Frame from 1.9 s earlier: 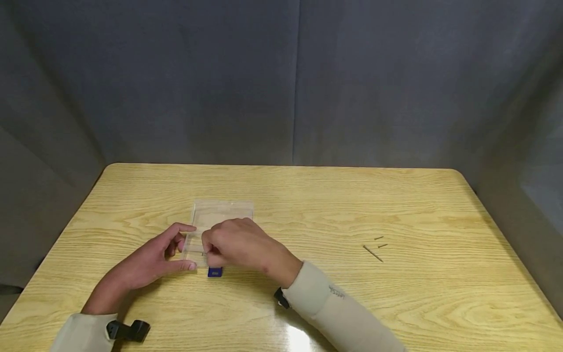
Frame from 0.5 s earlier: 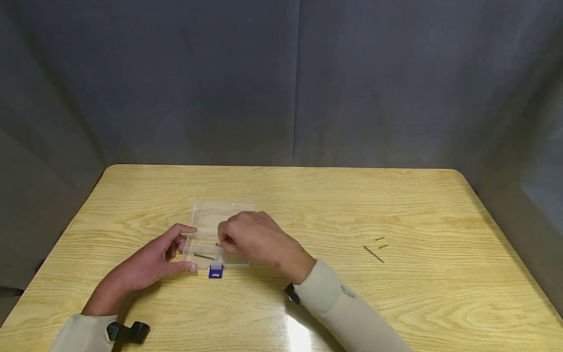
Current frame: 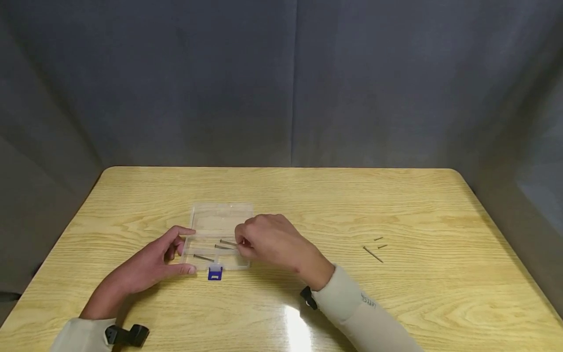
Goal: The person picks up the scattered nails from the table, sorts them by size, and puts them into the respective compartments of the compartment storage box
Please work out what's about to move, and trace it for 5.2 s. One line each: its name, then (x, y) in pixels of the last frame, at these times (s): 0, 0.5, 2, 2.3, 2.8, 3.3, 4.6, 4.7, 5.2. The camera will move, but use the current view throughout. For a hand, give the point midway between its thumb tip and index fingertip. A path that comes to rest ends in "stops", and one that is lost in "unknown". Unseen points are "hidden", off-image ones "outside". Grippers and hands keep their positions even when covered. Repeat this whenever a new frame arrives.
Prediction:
right hand: (250, 242) (270, 240) (328, 243) (338, 244) (356, 246) (364, 252) (369, 260) stops

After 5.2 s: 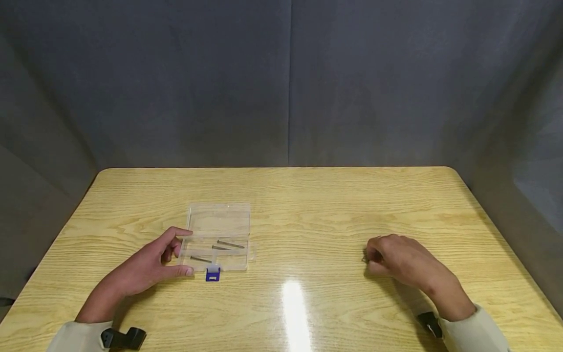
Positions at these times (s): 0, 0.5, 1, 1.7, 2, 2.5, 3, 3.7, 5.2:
long dark nail: (367, 259) (359, 261) (352, 261) hidden hidden hidden (293, 249) (274, 251) (236, 248)
right hand: (366, 259) (360, 260) (355, 260) (341, 254) (333, 251) (317, 250) (302, 248) (283, 248) (246, 245)

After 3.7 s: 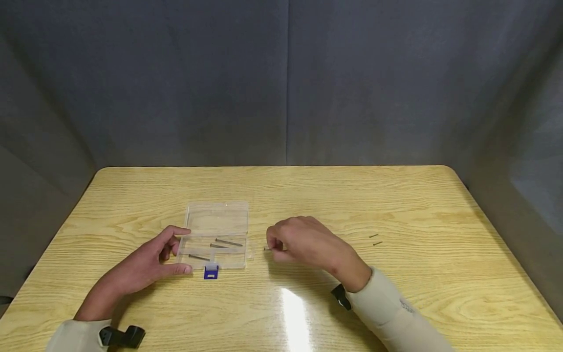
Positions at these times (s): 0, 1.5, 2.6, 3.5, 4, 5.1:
long dark nail: (272, 249) (234, 247) (209, 247) (191, 249) (196, 263) (196, 263)
right hand: (281, 247) (244, 244) (220, 242) (203, 245) (207, 243) (236, 243)

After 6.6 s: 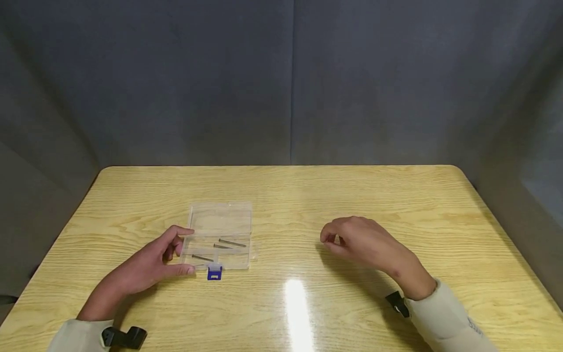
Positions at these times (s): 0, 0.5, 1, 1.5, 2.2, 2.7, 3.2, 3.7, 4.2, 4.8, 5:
right hand: (323, 243) (341, 249) (358, 249) (371, 242) (375, 240) (375, 240) (375, 239) (375, 240) (374, 243) (370, 243) (367, 242)

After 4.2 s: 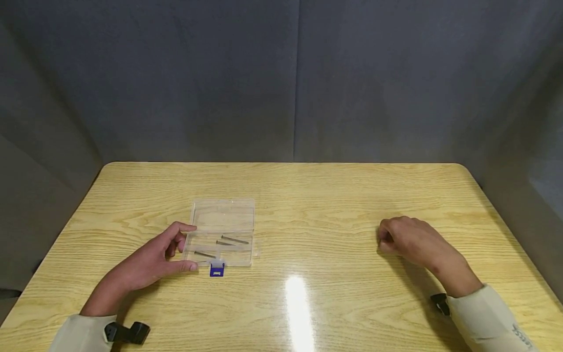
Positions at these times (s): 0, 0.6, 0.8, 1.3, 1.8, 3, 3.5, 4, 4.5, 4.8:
right hand: (377, 241) (373, 241) (371, 241) (359, 242) (348, 242) (306, 240) (286, 241) (273, 239) (261, 239) (253, 241)

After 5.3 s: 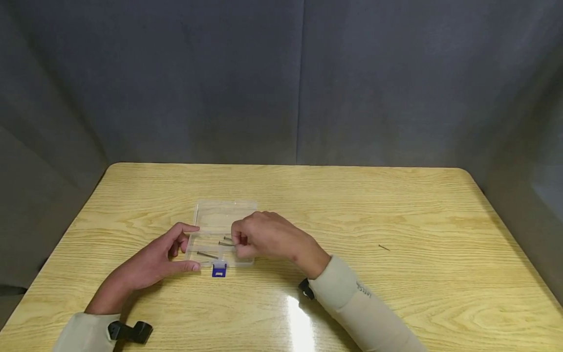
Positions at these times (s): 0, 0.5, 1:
right hand: (246, 245) (249, 243) (261, 237)

